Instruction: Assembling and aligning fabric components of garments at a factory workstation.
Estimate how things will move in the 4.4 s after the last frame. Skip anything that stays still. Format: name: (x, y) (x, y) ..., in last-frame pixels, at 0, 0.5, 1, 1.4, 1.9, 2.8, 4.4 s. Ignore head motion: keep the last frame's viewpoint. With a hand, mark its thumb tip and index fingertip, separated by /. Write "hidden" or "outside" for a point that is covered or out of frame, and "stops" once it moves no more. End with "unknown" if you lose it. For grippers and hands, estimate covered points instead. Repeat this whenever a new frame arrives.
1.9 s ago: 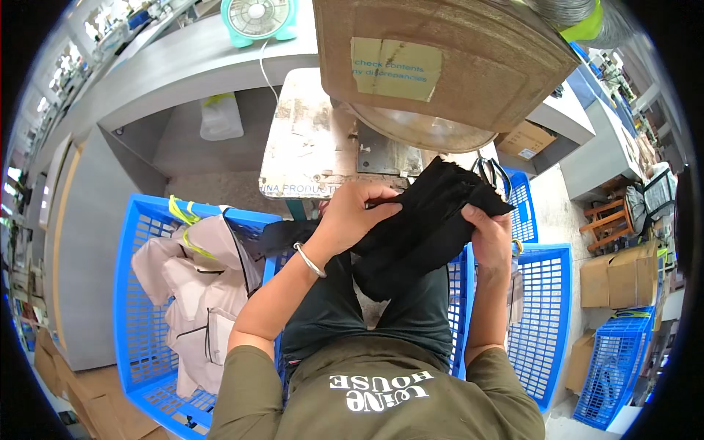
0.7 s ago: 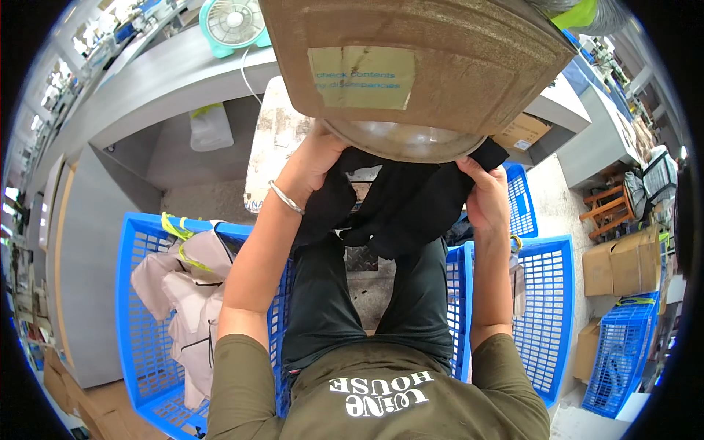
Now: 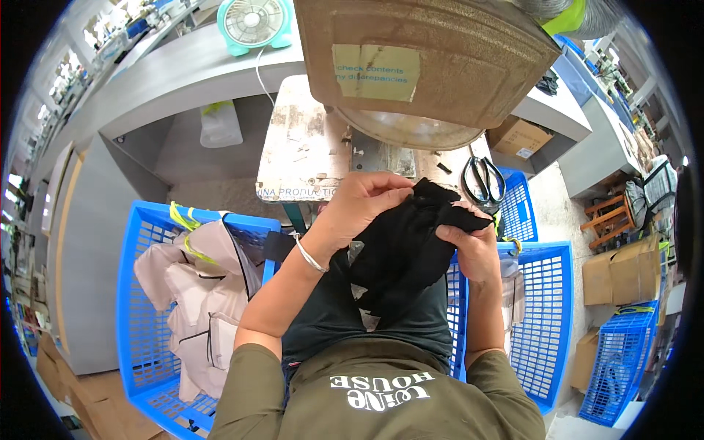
bunch of black fabric pieces: (405, 244) (418, 215) (411, 196) (425, 202) (380, 277) (406, 225) (527, 205)
left hand: (405, 197)/(413, 189) (378, 171)/(380, 171) (367, 139)/(374, 135) (329, 138)/(335, 138) (389, 225)/(398, 211) (387, 200)/(383, 200) (335, 250)/(337, 243)
right hand: (436, 233)/(440, 215) (461, 195)/(465, 178) (454, 168)/(455, 154) (486, 180)/(488, 154) (432, 262)/(433, 239) (437, 218)/(435, 191) (574, 170)/(576, 159)

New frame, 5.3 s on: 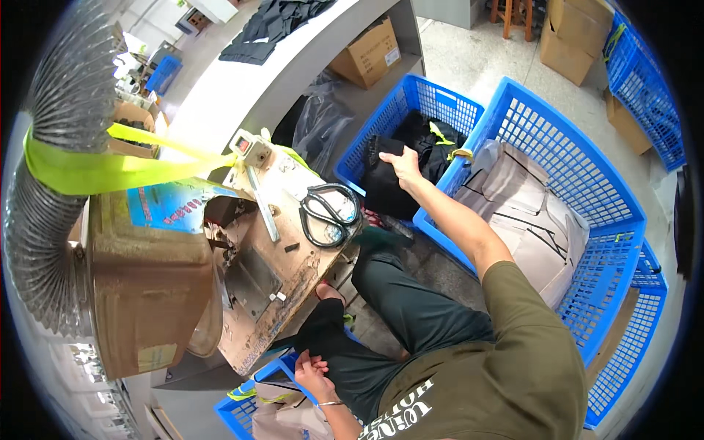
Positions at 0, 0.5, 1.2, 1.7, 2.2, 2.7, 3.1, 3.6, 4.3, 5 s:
bunch of black fabric pieces: (387, 181) (402, 140) (403, 161) stops
beige fabric panel with black trim: hidden hidden hidden outside outside outside (346, 435) outside outside outside
left hand: (303, 353)/(308, 352) (299, 351)/(304, 350) (302, 353)/(307, 350) (309, 383)/(311, 379) (344, 392)/(341, 393) (343, 412)/(339, 417) (344, 411)/(344, 416) (332, 422)/(337, 421) outside outside
right hand: (379, 155)/(383, 146) (387, 91)/(390, 84) (388, 226)/(382, 218) (403, 276)/(404, 250) (397, 268)/(408, 243) (407, 270)/(422, 246) (404, 273)/(420, 245) (397, 277)/(414, 246) stops

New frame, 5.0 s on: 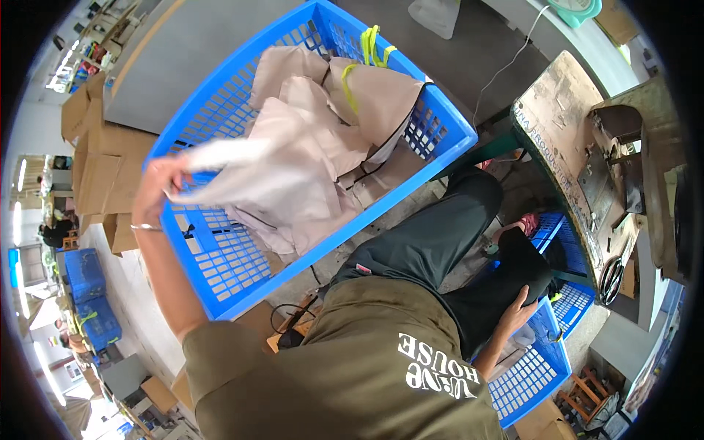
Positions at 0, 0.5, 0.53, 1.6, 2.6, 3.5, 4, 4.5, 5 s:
beige zippered fabric panel: (380, 101) (380, 101) (380, 101) (410, 166) (490, 344) (474, 344) (472, 339) (471, 337) (470, 330)
beige fabric panel with black trim: (264, 176) (307, 178) (307, 178) hidden hidden hidden hidden hidden hidden
left hand: (182, 161)/(179, 181) (324, 183)/(310, 163) (340, 178)/(325, 155) (274, 214)/(308, 181) (459, 288)/(474, 290) (466, 312)/(463, 308) (462, 303)/(459, 301) (462, 301)/(457, 298) (461, 298)/(454, 296)
right hand: (527, 287)/(535, 294) (528, 293)/(535, 300) (527, 293)/(535, 301) (490, 265)/(532, 254) (480, 374)/(487, 371) (501, 375)/(502, 371) (502, 371)/(501, 368) (501, 370)/(498, 367) (503, 362)/(498, 357)

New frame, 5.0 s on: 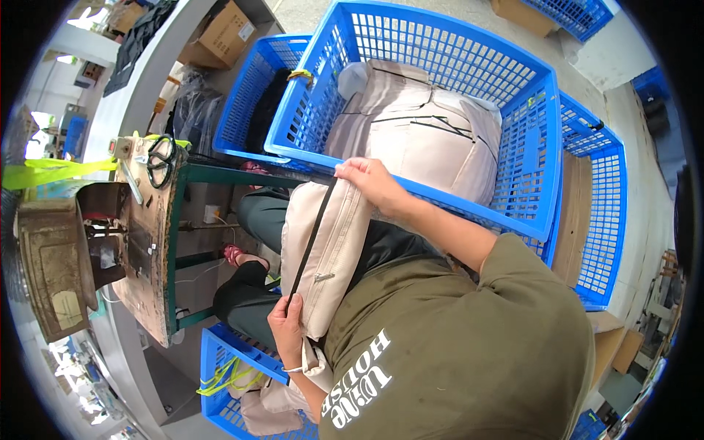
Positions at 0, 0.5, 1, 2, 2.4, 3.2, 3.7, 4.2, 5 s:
beige zippered fabric panel: (324, 253) (330, 256) (335, 251) (307, 257) (269, 271) (206, 213) (204, 238) (186, 208) (171, 211)
beige zippered fabric panel: (315, 368) (315, 368) (315, 368) (290, 389) (274, 396) (158, 375) (144, 365) (135, 340) (122, 338)
left hand: (297, 296)/(302, 298) (301, 298)/(306, 300) (305, 295)/(309, 296) (268, 309)/(272, 306) (246, 341)/(249, 338) (165, 287)/(168, 285) (154, 279)/(159, 276) (141, 266)/(141, 256) (129, 272)/(119, 258)
right hand: (339, 168)/(339, 179) (401, 162)/(399, 150) (419, 146)/(417, 133) (307, 186)/(298, 180) (214, 219)/(220, 220) (194, 94)/(193, 84) (155, 258)/(149, 247) (137, 236)/(144, 232) (122, 233)/(118, 230)

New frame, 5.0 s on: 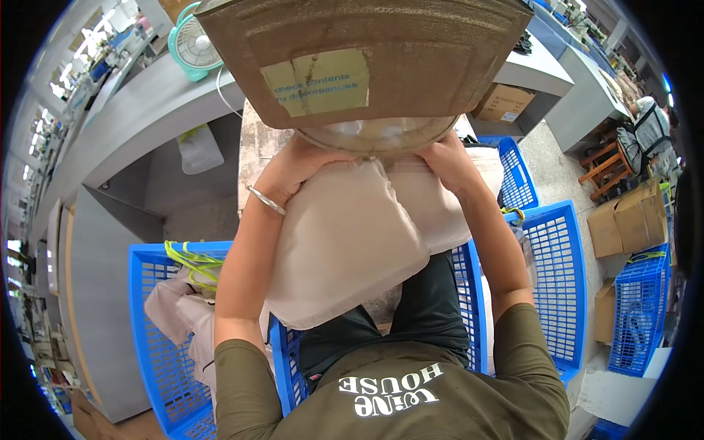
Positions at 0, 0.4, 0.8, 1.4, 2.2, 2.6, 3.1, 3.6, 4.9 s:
beige zippered fabric panel: (445, 203) (452, 257) (509, 292) hidden hidden hidden hidden hidden hidden
beige zippered fabric panel: (341, 242) (308, 309) (322, 368) (431, 384) (403, 354) (349, 288) (375, 306) (372, 299) (358, 302)
left hand: (355, 161)/(347, 127) (335, 262)/(335, 255) (330, 319)/(325, 309) (371, 342)/(368, 324) (444, 301)/(440, 283) (347, 210)/(351, 212) (220, 104)/(209, 99) (224, 75)/(190, 78) (236, 217)/(238, 213)
right hand: (401, 139)/(393, 125) (474, 209)/(475, 207) (546, 251)/(558, 230) (523, 297)/(520, 289) (451, 297)/(447, 277) (419, 228)/(425, 220) (424, 276)/(426, 273) (423, 271)/(426, 272) (407, 262)/(407, 263)

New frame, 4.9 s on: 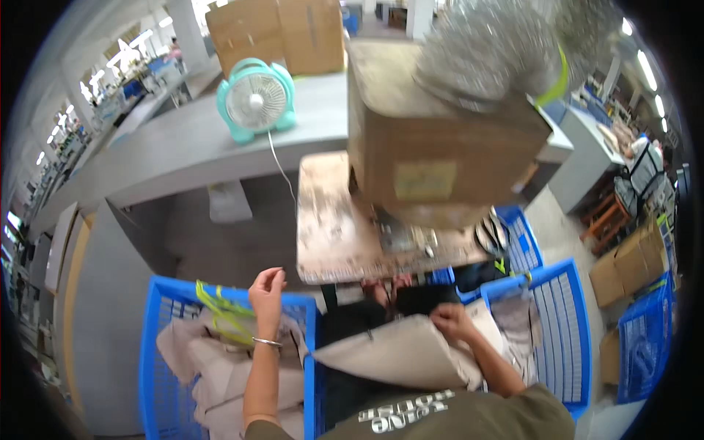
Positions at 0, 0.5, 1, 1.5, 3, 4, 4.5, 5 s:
beige zippered fabric panel: (391, 354) (431, 355) (415, 316) (413, 305) (475, 315) (490, 274) (468, 258) (466, 254)
beige zippered fabric panel: (287, 328) (287, 328) (287, 328) (287, 328) (287, 328) (384, 388) (386, 325) (387, 314)
left hand: (280, 273)/(281, 270) (440, 315)/(434, 305) (414, 258)/(409, 257) (407, 239)/(406, 236) (484, 302)/(474, 304) (415, 330)/(408, 330) (404, 252)/(396, 249) (402, 245)/(399, 224)
right hand: (431, 321)/(431, 321) (455, 308)/(462, 300) (436, 253)/(435, 249) (427, 233)/(422, 223) (408, 321)/(399, 305) (471, 274)/(480, 272) (472, 227)/(475, 227) (466, 220)/(469, 218)

